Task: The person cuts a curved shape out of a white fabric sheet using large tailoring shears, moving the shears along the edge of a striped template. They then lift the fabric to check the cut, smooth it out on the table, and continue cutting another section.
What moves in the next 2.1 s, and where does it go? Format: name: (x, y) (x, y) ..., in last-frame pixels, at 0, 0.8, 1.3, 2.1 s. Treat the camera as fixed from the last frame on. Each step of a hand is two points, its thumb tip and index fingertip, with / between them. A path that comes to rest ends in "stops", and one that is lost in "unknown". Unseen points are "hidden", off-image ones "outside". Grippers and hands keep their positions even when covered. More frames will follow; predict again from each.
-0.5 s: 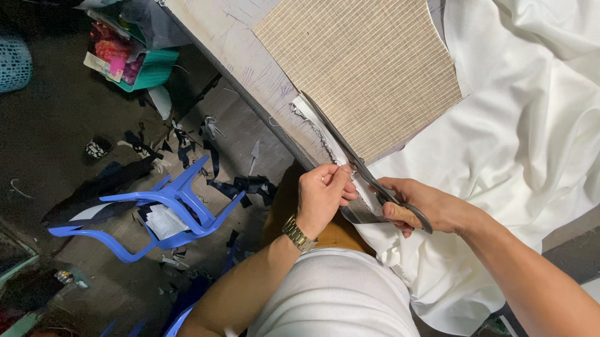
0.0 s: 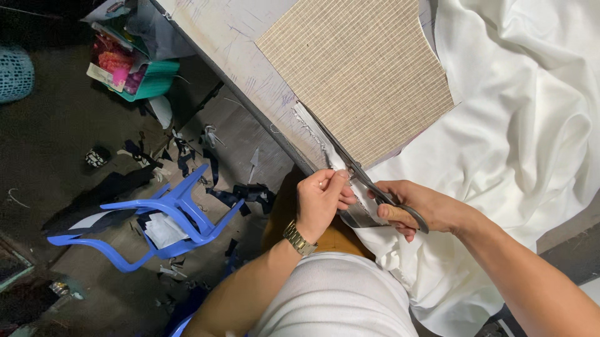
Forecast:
large tailoring shears: (356, 170) (558, 188) (528, 170) (528, 170)
large white fabric sheet: (502, 150) (508, 140) (518, 265) (402, 248)
left hand: (341, 174)/(345, 180) (468, 68)/(511, 13) (465, 288)/(480, 289) (343, 297)/(365, 300)
right hand: (369, 213)/(381, 218) (561, 228)/(568, 250) (542, 261)/(576, 247) (324, 300)/(324, 292)

